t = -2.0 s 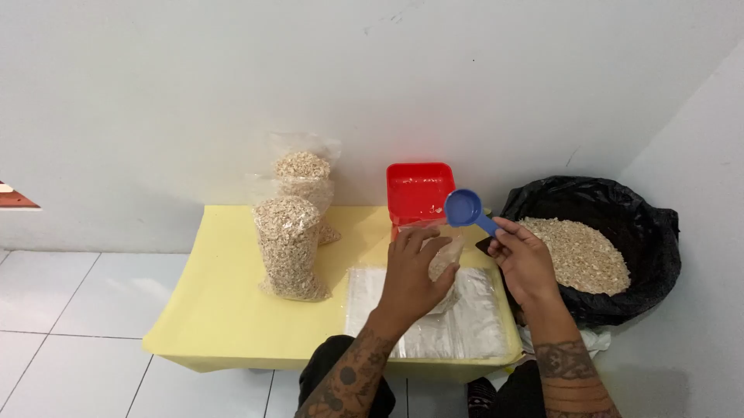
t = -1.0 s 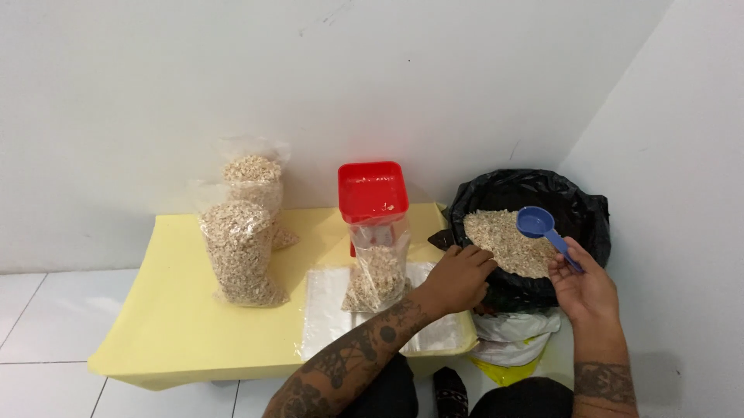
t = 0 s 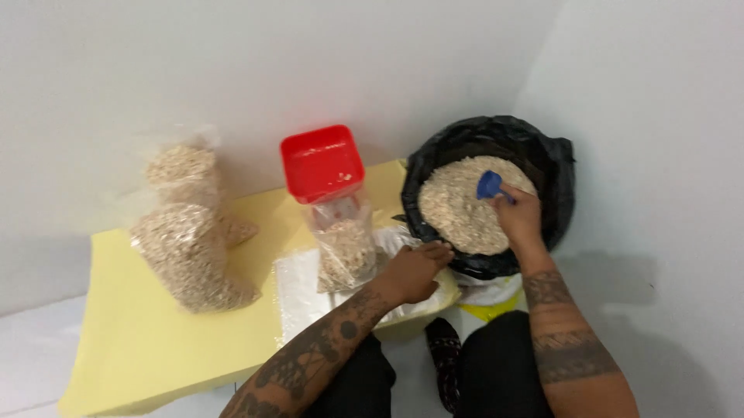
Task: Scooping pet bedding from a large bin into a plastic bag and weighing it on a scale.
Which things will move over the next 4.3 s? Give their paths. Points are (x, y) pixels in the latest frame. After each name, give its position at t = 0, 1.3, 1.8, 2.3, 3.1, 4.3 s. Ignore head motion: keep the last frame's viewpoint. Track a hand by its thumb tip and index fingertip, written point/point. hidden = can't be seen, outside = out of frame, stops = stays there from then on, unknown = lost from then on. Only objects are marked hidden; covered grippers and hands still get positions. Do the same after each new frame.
blue plastic scoop: (492, 186) (472, 214) (489, 190) (491, 182) (496, 188) (468, 176)
black-lined bin of bedding: (487, 197) (481, 208) (483, 201) (478, 191) (480, 197) (483, 183)
left hand: (433, 284)/(448, 257) (438, 270)/(438, 268) (439, 267)/(439, 261) (441, 260)/(443, 246) (440, 262)/(444, 247) (406, 274)/(424, 242)
right hand: (498, 195)/(501, 185) (486, 217)/(484, 214) (516, 207)/(518, 192) (514, 204)/(517, 189) (512, 211)/(517, 195) (490, 201)/(486, 186)

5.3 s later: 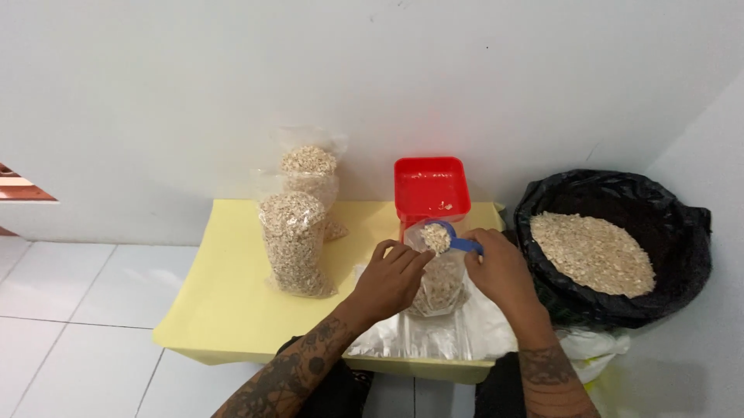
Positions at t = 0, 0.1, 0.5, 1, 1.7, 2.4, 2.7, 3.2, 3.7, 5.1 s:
blue plastic scoop: (441, 238) (438, 238) (438, 244) (434, 244) (468, 213) (590, 230) (602, 238) (608, 251) (590, 264) (593, 259)
partly filled clear bag of bedding: (437, 279) (435, 281) (437, 281) (436, 281) (444, 264) (431, 268) stops
black-lined bin of bedding: (610, 247) (610, 247) (610, 247) (610, 247) (610, 247) (610, 247) (610, 247) (605, 253) (600, 279) (603, 279)
left hand: (419, 269)/(432, 253) (417, 266)/(430, 255) (417, 265)/(430, 256) (417, 267)/(436, 249) (449, 260)/(451, 236) (553, 298)/(564, 281) (568, 307)/(574, 274) (531, 311)/(545, 295) (510, 327)/(508, 322) (517, 325)/(513, 320)
right hand: (473, 254)/(465, 240) (470, 254)/(461, 239) (473, 255)/(456, 243) (473, 255)/(453, 246) (499, 242)/(496, 223) (632, 260)/(623, 251) (646, 267)/(637, 261) (629, 269)/(628, 258) (612, 283)/(606, 275) (622, 286)/(624, 267)

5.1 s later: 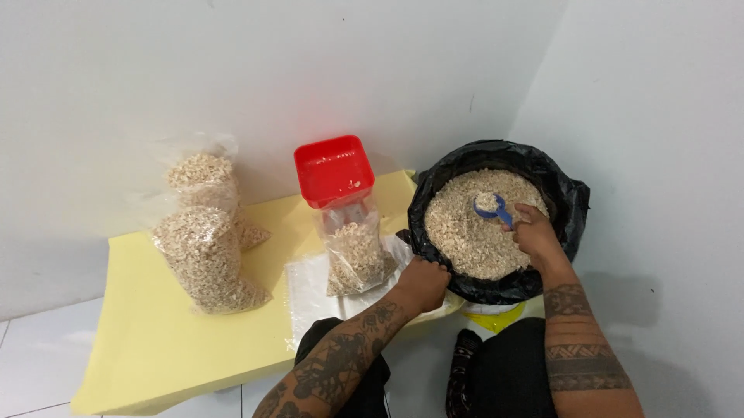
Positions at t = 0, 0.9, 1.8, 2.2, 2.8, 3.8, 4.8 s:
blue plastic scoop: (491, 207) (496, 200) (482, 194) (481, 186) (448, 176) (359, 246) (353, 249)
partly filled clear bag of bedding: (355, 252) (355, 252) (355, 252) (355, 252) (359, 252) (365, 274) (372, 274)
black-lined bin of bedding: (496, 222) (495, 219) (493, 201) stops
left hand: (440, 284)/(438, 281) (442, 283)/(441, 280) (436, 294)/(449, 252) (424, 298)/(439, 264) (368, 277)/(361, 245) (353, 272)/(354, 267) (363, 278)/(365, 272)
right hand: (516, 224)/(516, 207) (520, 219)/(518, 203) (502, 214)/(499, 204) (496, 205)/(498, 198) (466, 204)/(463, 188) (386, 255)/(377, 246) (381, 252)/(368, 250)

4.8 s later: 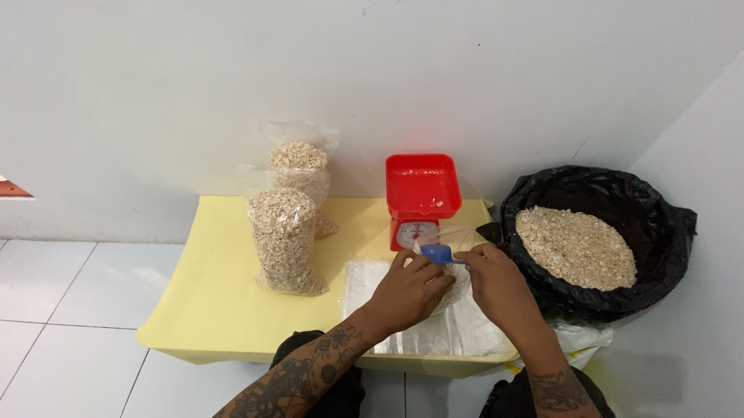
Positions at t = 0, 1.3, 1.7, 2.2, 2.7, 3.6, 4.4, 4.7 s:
blue plastic scoop: (439, 254) (438, 253) (445, 238) (448, 231) (463, 212) (574, 224) (606, 240) (598, 240)
partly filled clear bag of bedding: (444, 282) (445, 282) (441, 275) (440, 267) (438, 261) (424, 264) stops
black-lined bin of bedding: (596, 243) (596, 243) (596, 243) (596, 243) (596, 243) (596, 243) (595, 247) (586, 259)
left hand: (447, 286)/(448, 280) (440, 279)/(443, 273) (437, 276)/(440, 261) (439, 267)/(436, 236) (449, 259)/(449, 229) (554, 292)/(551, 255) (551, 305)/(555, 290) (534, 316)/(531, 314)
right hand: (468, 264)/(454, 259) (473, 263)/(459, 258) (486, 256)/(468, 247) (480, 249)/(472, 236) (495, 237)/(489, 226) (601, 261)/(595, 249) (633, 279)/(629, 264) (628, 277)/(625, 263)

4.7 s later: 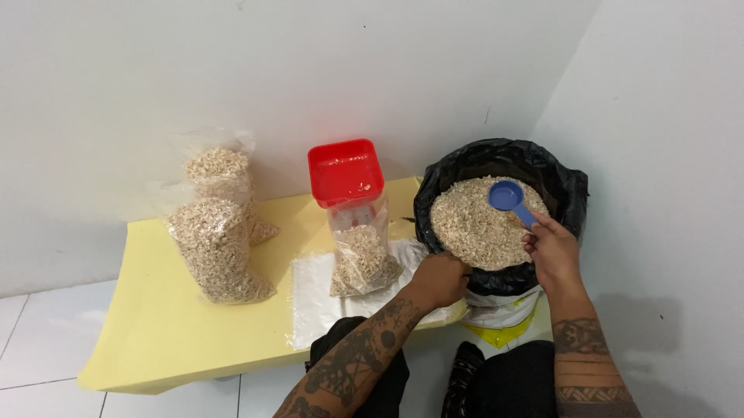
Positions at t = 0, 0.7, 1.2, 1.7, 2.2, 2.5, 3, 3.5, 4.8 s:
blue plastic scoop: (508, 199) (489, 212) (484, 230) (485, 230) (498, 211) (504, 204) (510, 199) (501, 197) (377, 186)
black-lined bin of bedding: (500, 217) (500, 219) (500, 219) (500, 219) (500, 220) (500, 220) (500, 218) (502, 214) (490, 198)
left hand: (463, 278)/(462, 278) (463, 284)/(459, 281) (462, 285)/(458, 283) (462, 286)/(460, 282) (463, 285)/(460, 282) (463, 284)/(462, 282) (464, 284)/(461, 279) (467, 282)/(470, 268) (340, 246)/(333, 231)
right hand: (536, 226)/(534, 214) (513, 224)/(507, 216) (501, 240)/(495, 234) (499, 240)/(497, 239) (518, 229)/(529, 216) (523, 227)/(522, 212) (530, 223)/(535, 207) (520, 221)/(532, 203) (414, 208)/(408, 192)

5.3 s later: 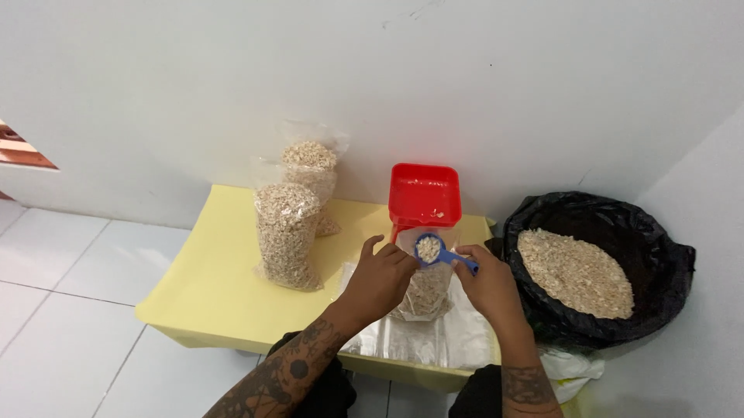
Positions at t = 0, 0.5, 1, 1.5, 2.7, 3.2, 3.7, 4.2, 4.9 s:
blue plastic scoop: (435, 251) (426, 250) (484, 224) (520, 218) (529, 272) stops
partly filled clear bag of bedding: (424, 282) (428, 281) (429, 275) (425, 275) (413, 272) (413, 275) (420, 272) (430, 273) (438, 264)
left hand: (411, 272)/(413, 270) (417, 268)/(422, 266) (404, 266)/(429, 246) (423, 262)/(434, 253) (394, 254)/(405, 252) (383, 265)/(389, 266) (385, 253)/(397, 247) (394, 253)/(406, 246) (394, 249)/(410, 241)
right hand: (456, 263)/(457, 253) (458, 259)/(450, 255) (519, 252)/(510, 244) (556, 240)/(561, 235) (466, 253)/(444, 238) (449, 262)/(444, 253) (471, 253)/(462, 265) (479, 260)/(471, 263) (500, 246)/(479, 263)

